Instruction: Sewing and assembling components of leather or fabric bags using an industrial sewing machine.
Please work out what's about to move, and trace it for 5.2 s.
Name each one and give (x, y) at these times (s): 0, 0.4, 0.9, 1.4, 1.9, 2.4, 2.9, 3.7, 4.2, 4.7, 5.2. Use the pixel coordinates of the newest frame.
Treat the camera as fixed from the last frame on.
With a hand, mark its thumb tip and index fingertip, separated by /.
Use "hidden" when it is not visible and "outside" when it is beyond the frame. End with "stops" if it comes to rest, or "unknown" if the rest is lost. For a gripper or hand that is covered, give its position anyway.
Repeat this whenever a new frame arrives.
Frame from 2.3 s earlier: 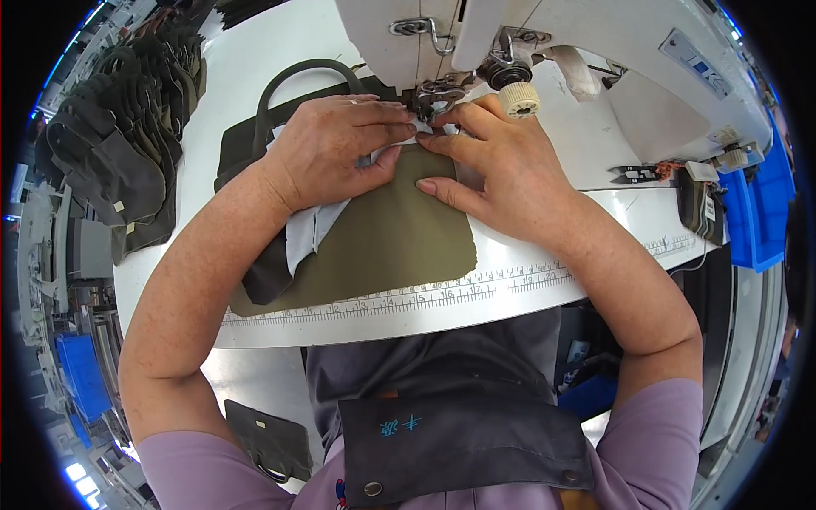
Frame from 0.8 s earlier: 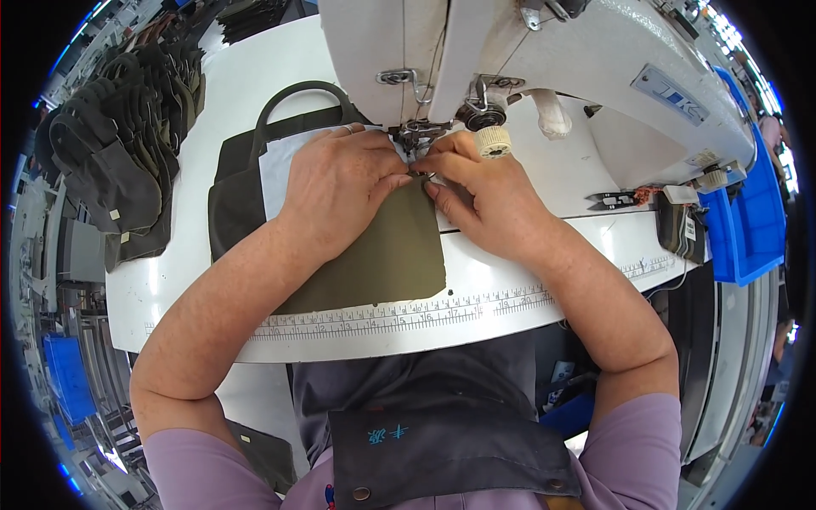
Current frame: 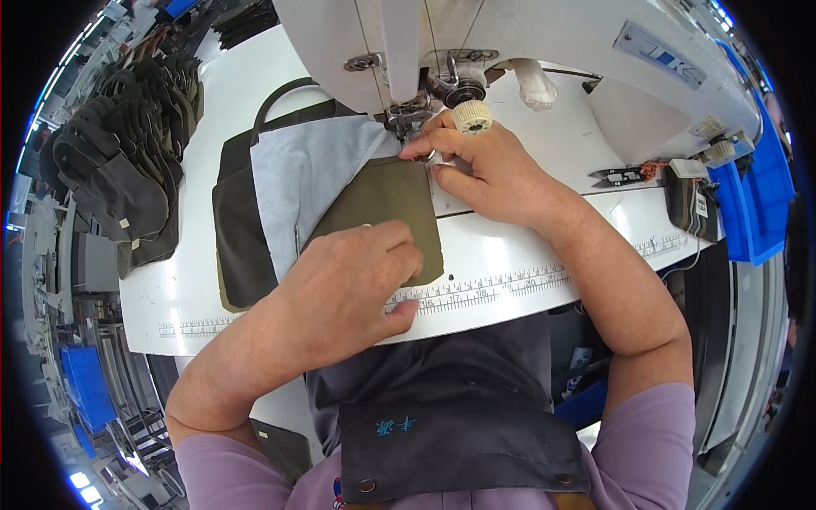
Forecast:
left hand: (409, 298)/(404, 275) (385, 276)/(388, 269) (317, 143)/(312, 134) (326, 129)/(323, 113) (397, 187)/(383, 156) (363, 160)/(375, 138) (387, 168)/(384, 147) (386, 163)/(380, 154) (380, 169)/(378, 157) (392, 204)/(405, 175) (389, 216)/(411, 179)
right hand: (440, 172)/(414, 158) (440, 173)/(414, 160) (441, 178)/(416, 157) (430, 170)/(418, 151) (426, 172)/(415, 157) (415, 161)/(415, 155) (412, 157)/(412, 154) (427, 182)/(429, 178) (428, 181)/(435, 177) (438, 178)/(429, 164) (434, 182)/(425, 163)

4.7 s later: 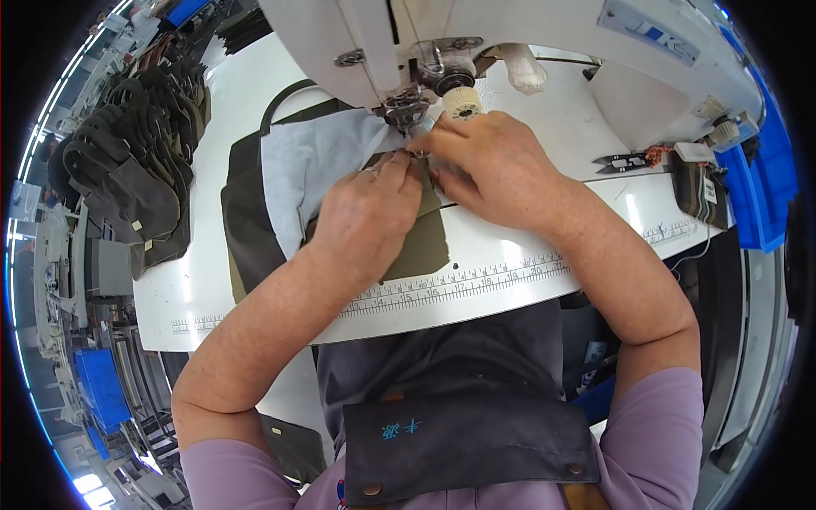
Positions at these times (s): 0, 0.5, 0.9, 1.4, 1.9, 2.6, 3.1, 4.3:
dark olive bag panel with handle and pale lining: (331, 201) (331, 198) (330, 180) (329, 178) (331, 185) (328, 174) (315, 140) (310, 114)
left hand: (399, 196)/(411, 166) (396, 207)/(417, 170) (389, 188)/(412, 149) (392, 187)/(415, 147) (393, 194)/(417, 154) (391, 183)/(412, 148) (384, 181)/(400, 149) (364, 153)/(394, 135)
right hand: (442, 168)/(434, 155) (439, 172)/(429, 154) (437, 165)/(427, 142) (459, 88)/(455, 105) (467, 64)/(448, 97) (450, 97)/(447, 119) (442, 151)/(428, 143) (477, 69)/(473, 109)

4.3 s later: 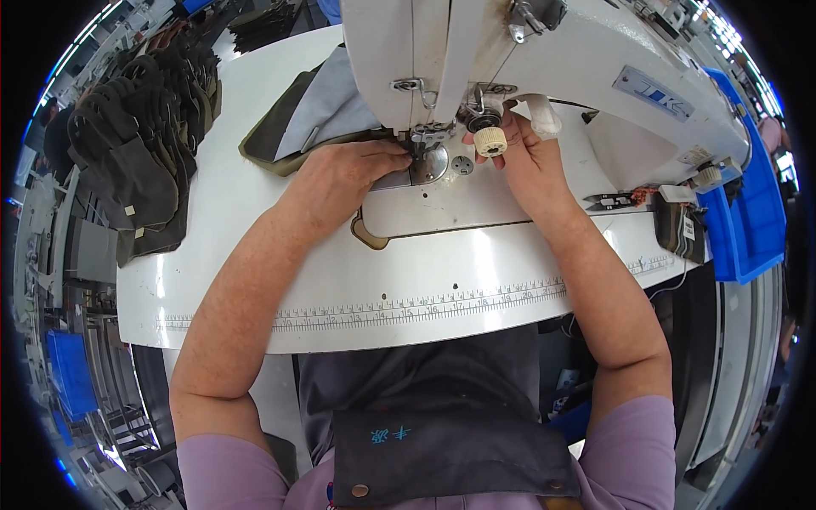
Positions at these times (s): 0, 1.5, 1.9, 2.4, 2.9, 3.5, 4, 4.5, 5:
dark olive bag panel with handle and pale lining: (325, 125) (307, 302) (298, 315) (305, 328) (311, 337) stops
left hand: (372, 170)/(403, 156) (282, 288)/(236, 232) (365, 407)/(355, 396) (384, 333)/(367, 313) (391, 365)/(375, 348) (382, 355)/(374, 351) (379, 360)/(373, 354) (382, 358)/(372, 355) (378, 353)/(369, 354)
right hand: (493, 106)/(481, 141) (414, 289)/(409, 266) (413, 337)/(409, 305) (408, 357)/(403, 337) (406, 356)/(416, 360) (399, 361)/(395, 349) (404, 364)/(407, 348) stops

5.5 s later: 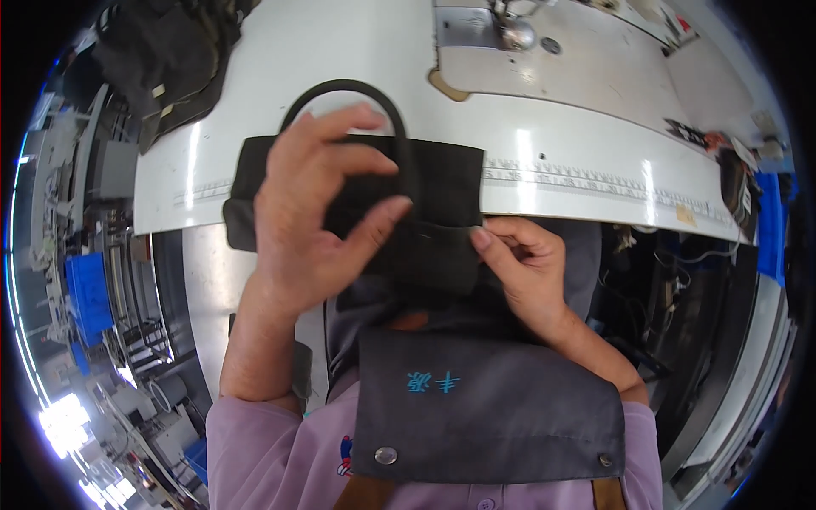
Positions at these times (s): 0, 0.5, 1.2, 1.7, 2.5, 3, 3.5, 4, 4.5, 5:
dark olive bag panel with handle and pale lining: (361, 214) (381, 218) (153, 399) (213, 403) (236, 390) (175, 366) stops
dark olive bag panel with handle and yellow sticker: (156, 54) (156, 54) (156, 54) (156, 54) (156, 54) (156, 54) (156, 54) (156, 54) (169, 55) (171, 60)
left hand: (393, 200)/(382, 162) (340, 141)/(330, 107) (151, 331)/(163, 329) (215, 377)/(223, 376) (263, 408)/(269, 406) (246, 312)/(230, 304) (262, 323)/(243, 335) (154, 33)/(124, 33) (163, 19)/(139, 10) (161, 40)/(147, 36)
right hand: (474, 237)/(468, 226) (468, 251)/(456, 235) (447, 246)/(432, 191) (472, 236)/(456, 224) (465, 236)/(455, 232) (472, 259)/(465, 253) (497, 196)/(482, 196) (517, 165)/(506, 166) (516, 163)/(506, 161) (502, 160)/(493, 158)

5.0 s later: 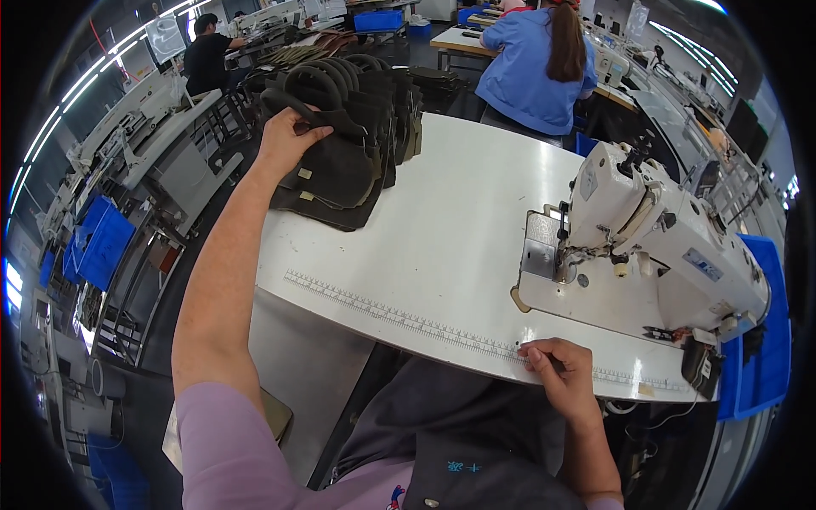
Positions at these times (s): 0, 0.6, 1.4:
dark olive bag panel with handle and yellow sticker: (323, 153) (325, 150) (316, 132)
left hand: (328, 132)/(318, 115) (332, 128)/(325, 111) (291, 109)/(287, 95)
right hand: (533, 350)/(527, 347) (395, 159)/(377, 127) (381, 160)/(360, 126)

